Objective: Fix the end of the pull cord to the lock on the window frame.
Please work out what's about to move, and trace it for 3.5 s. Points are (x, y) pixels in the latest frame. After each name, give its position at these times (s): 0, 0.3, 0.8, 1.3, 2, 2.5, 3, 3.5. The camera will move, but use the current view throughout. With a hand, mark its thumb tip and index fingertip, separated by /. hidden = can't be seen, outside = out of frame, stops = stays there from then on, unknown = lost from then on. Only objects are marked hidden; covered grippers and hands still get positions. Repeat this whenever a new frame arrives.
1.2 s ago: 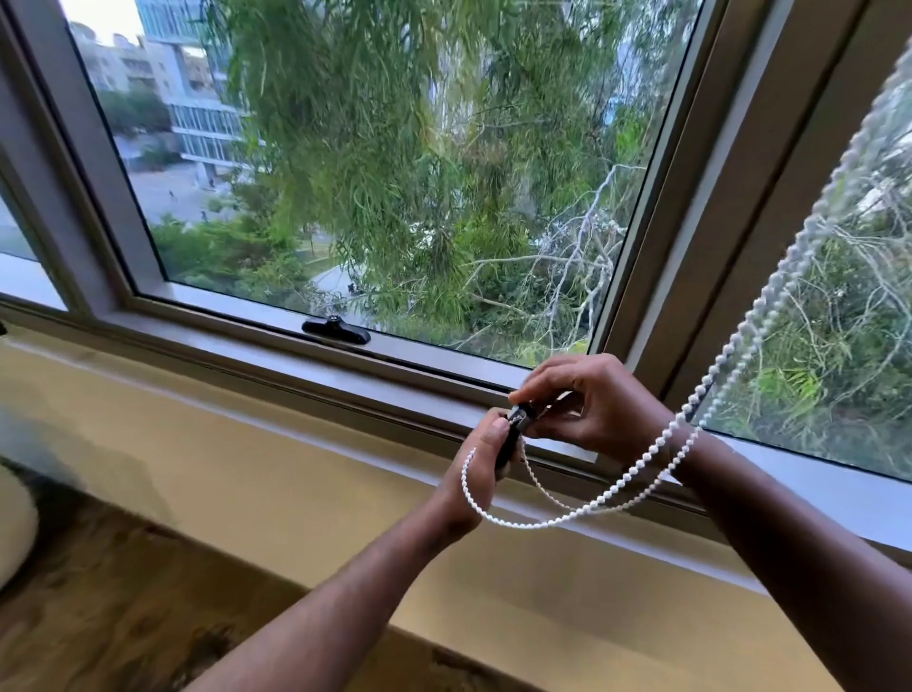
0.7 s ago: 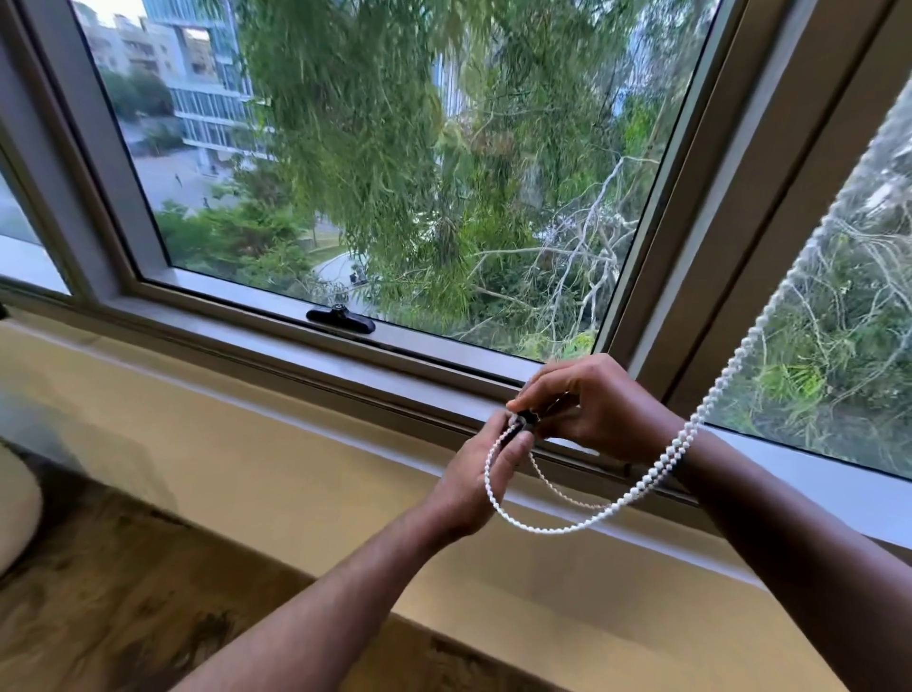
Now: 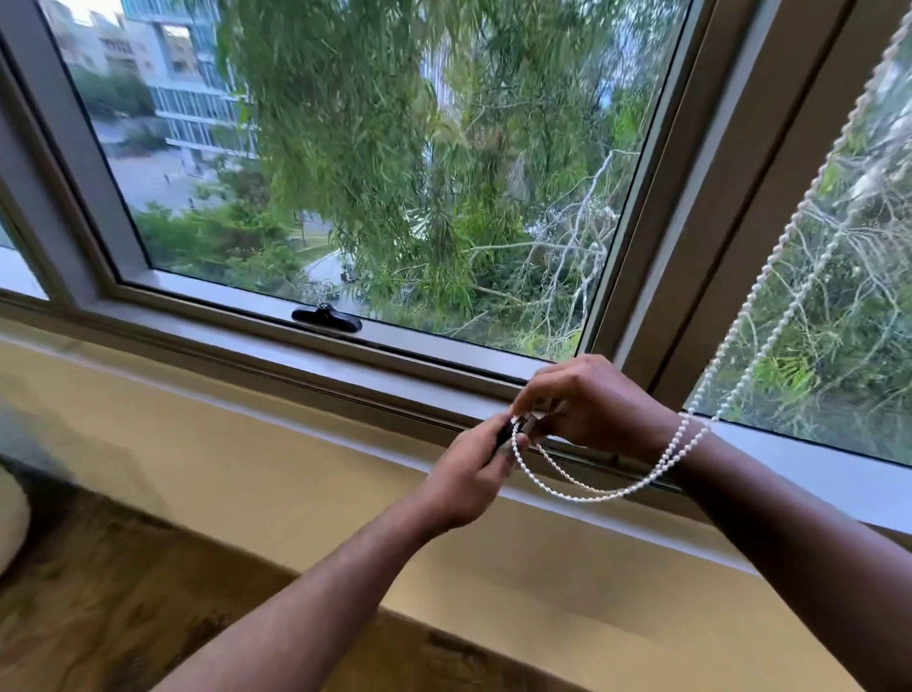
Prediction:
white beaded pull cord: (684, 425) (713, 437) (706, 425) (701, 384) (707, 299) (620, 274) (626, 271) (618, 268)
small black lock with metal ring: (510, 429) (508, 426) (516, 415) (528, 411) (556, 458) (569, 496) (578, 500) (577, 499)
left hand: (522, 433)/(537, 424) (521, 435)/(522, 426) (532, 428)/(525, 424) (542, 419)/(535, 422) (545, 473)/(562, 448) (572, 503)/(575, 476) (575, 503)/(579, 491) (573, 502)/(578, 489)
right hand: (528, 435)/(518, 417) (526, 419)/(512, 403) (528, 404)/(518, 391) (542, 413)/(531, 394) (617, 448)/(592, 442) (574, 486)/(576, 481) (588, 494)/(590, 492) (585, 492)/(587, 488)

